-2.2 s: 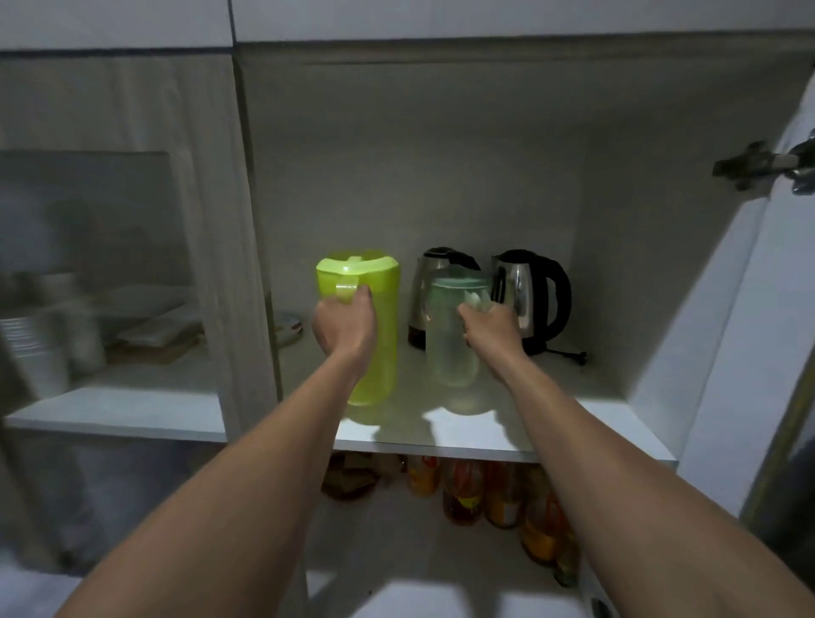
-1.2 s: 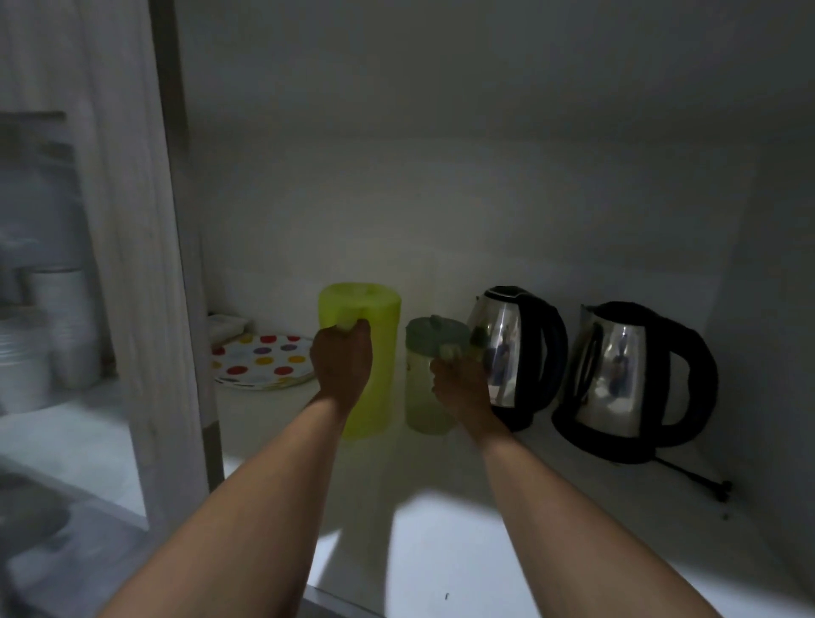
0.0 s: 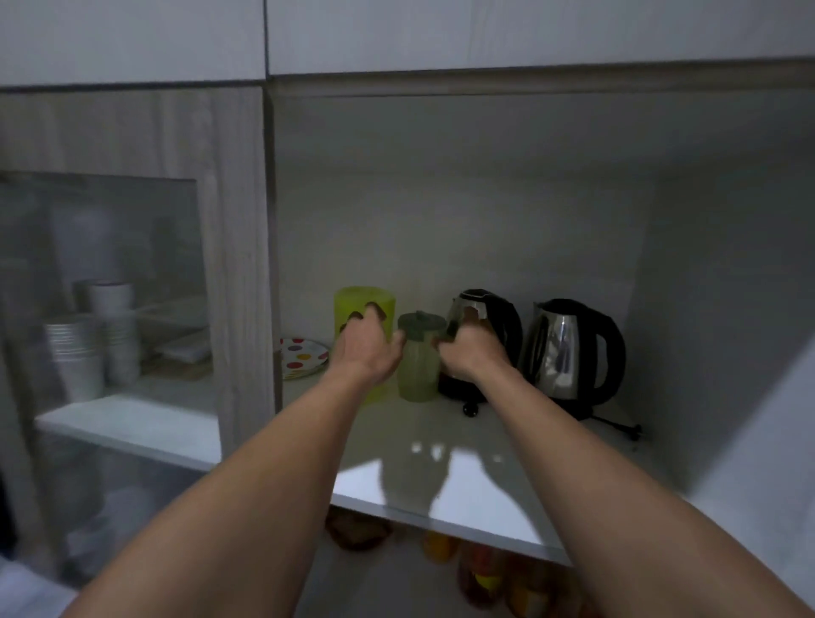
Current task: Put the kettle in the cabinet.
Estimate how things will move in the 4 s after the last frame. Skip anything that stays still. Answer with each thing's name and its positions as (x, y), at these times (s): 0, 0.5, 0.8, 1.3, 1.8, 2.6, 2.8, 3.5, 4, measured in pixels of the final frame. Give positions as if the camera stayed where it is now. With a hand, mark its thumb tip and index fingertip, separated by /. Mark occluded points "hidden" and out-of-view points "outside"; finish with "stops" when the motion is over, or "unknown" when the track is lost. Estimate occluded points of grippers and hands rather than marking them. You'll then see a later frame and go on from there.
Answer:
left hand: (402, 328)/(377, 318) (144, 392)/(144, 371) outside unknown
right hand: (433, 339)/(460, 324) (252, 385)/(307, 352) outside outside outside outside outside outside outside

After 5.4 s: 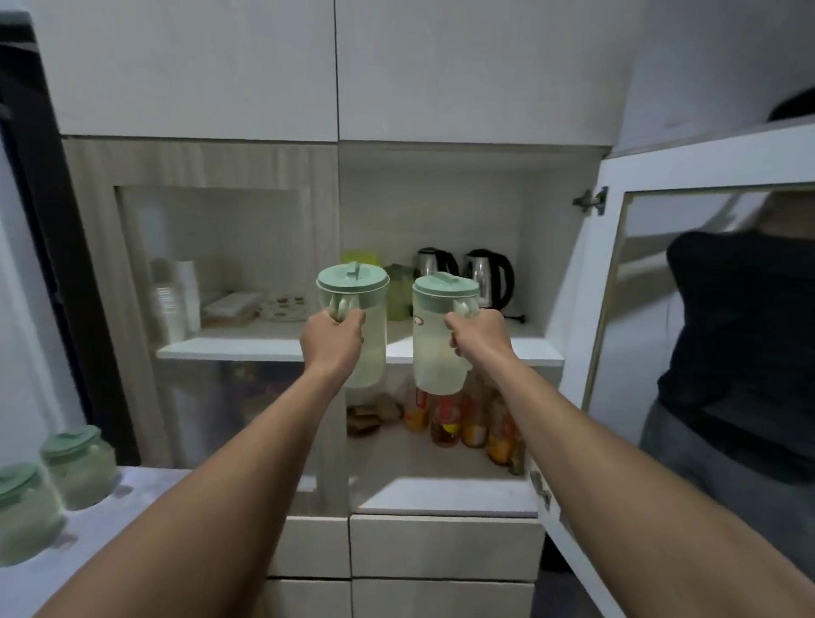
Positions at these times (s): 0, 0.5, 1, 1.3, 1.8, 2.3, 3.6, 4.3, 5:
clear pitcher with green lid: (354, 324) (407, 303) (404, 296) (399, 297) (395, 304) stops
clear pitcher with green lid: (443, 334) (482, 303) (462, 298) (447, 295) (437, 300) stops
left hand: (357, 314)/(362, 326) (409, 291)/(413, 299) (408, 285)/(411, 292) (402, 284)/(405, 291) (401, 292)/(402, 301) (404, 290)/(404, 299) (306, 284)/(289, 278) (74, 369)/(47, 363) (47, 451)/(20, 457)
right hand: (450, 321)/(449, 330) (491, 293)/(488, 298) (468, 288)/(465, 292) (453, 283)/(451, 288) (437, 290)/(437, 296) (436, 291)/(437, 299) (352, 284)/(366, 267) (150, 353)/(164, 333) (109, 419)/(110, 400)

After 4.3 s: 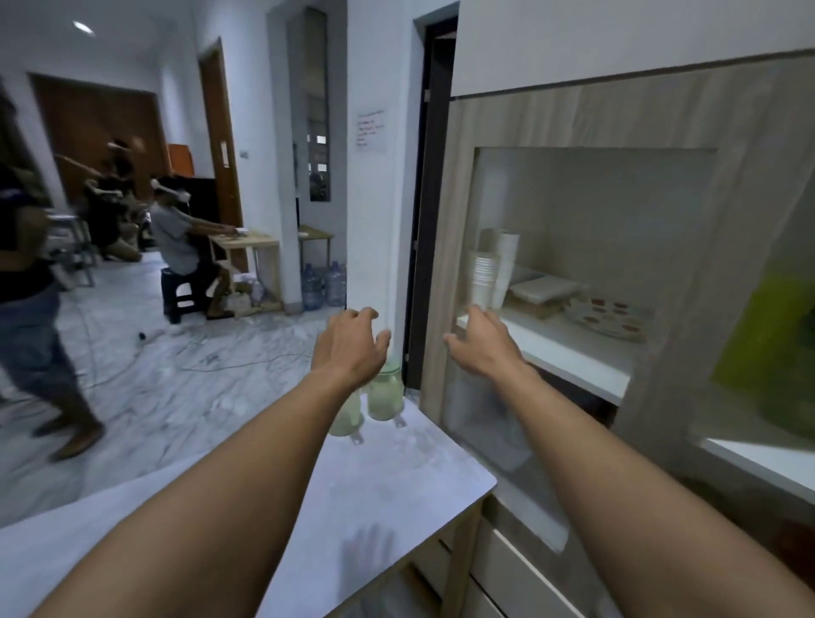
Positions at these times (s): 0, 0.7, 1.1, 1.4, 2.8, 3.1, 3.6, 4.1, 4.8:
clear pitcher with green lid: (346, 413) (346, 413) (346, 413) (341, 395) (300, 354) (311, 336) (365, 323) (503, 374) outside
clear pitcher with green lid: (385, 390) (385, 390) (385, 390) (386, 378) (373, 352) (390, 342) (470, 341) (696, 446) outside
left hand: (386, 327)/(373, 312) (360, 376)/(347, 371) (361, 394)/(344, 398) (369, 396)/(351, 404) (305, 352)/(306, 361) (307, 346)/(308, 344) (361, 319)/(360, 323) (512, 371)/(507, 372) outside
right hand: (448, 334)/(468, 315) (405, 369)/(411, 351) (392, 389)/(401, 372) (389, 385)/(399, 383) (376, 348)/(377, 352) (392, 339)/(392, 344) (475, 332)/(475, 344) (720, 427)/(708, 441) outside

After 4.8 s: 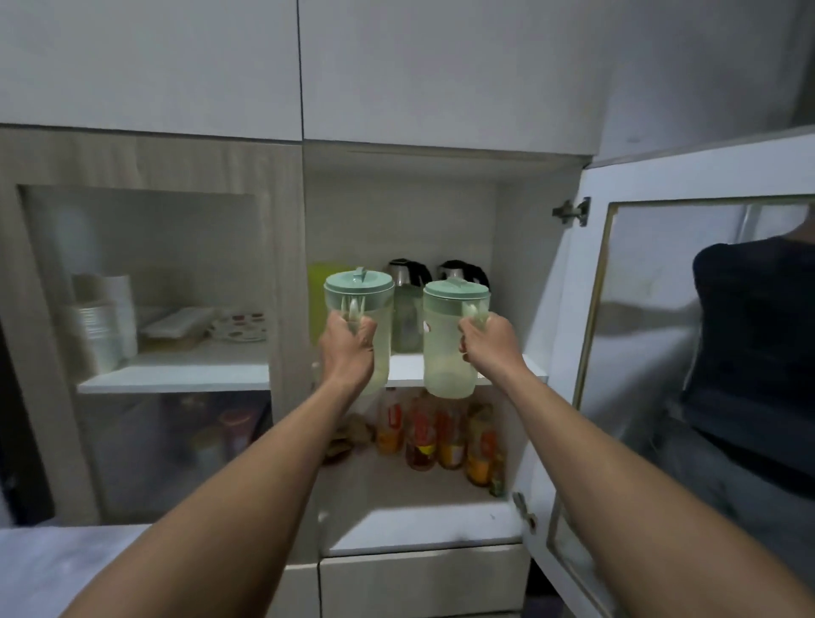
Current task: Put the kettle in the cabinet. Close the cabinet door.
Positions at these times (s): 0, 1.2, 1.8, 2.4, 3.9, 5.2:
clear pitcher with green lid: (359, 329) (453, 312) (454, 308) (452, 304) (446, 293) (446, 293)
clear pitcher with green lid: (455, 338) (500, 321) (494, 317) (493, 315) (487, 323) (487, 323)
wood-framed glass cabinet door: (707, 401) (707, 401) (707, 401) (707, 401) (707, 401) (782, 386)
left hand: (359, 329)/(363, 326) (454, 310)/(453, 313) (457, 311)/(453, 314) (462, 304)/(445, 307) (557, 231)/(553, 228) outside
right hand: (464, 324)/(462, 337) (502, 307)/(502, 319) (495, 312)/(495, 320) (490, 307)/(496, 315) (630, 244)/(651, 222) outside

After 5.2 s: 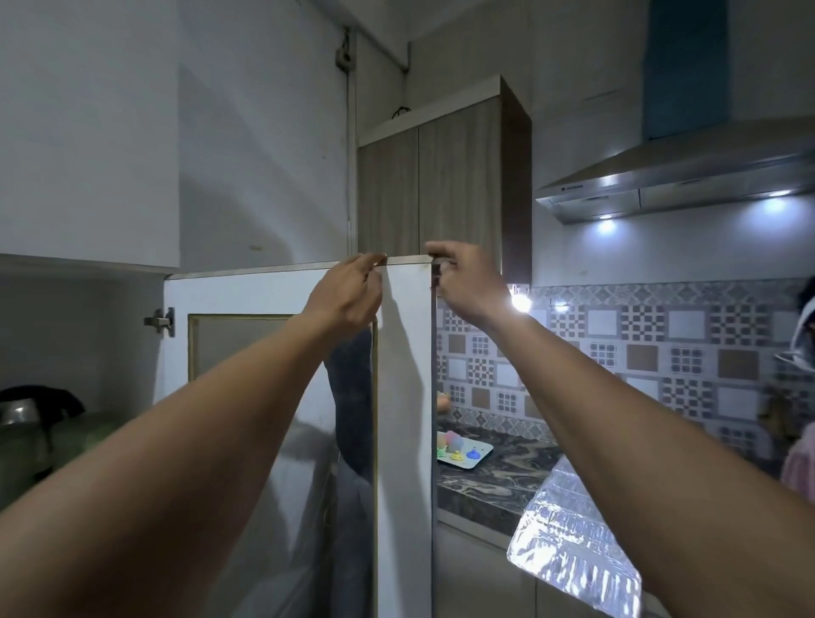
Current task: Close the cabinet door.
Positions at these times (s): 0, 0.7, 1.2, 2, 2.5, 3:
wood-framed glass cabinet door: (299, 471) (153, 583) outside outside outside outside
left hand: (376, 263)/(380, 252) outside/(78, 201) outside outside outside outside
right hand: (448, 269)/(430, 250) (138, 241)/(104, 232) outside outside outside outside

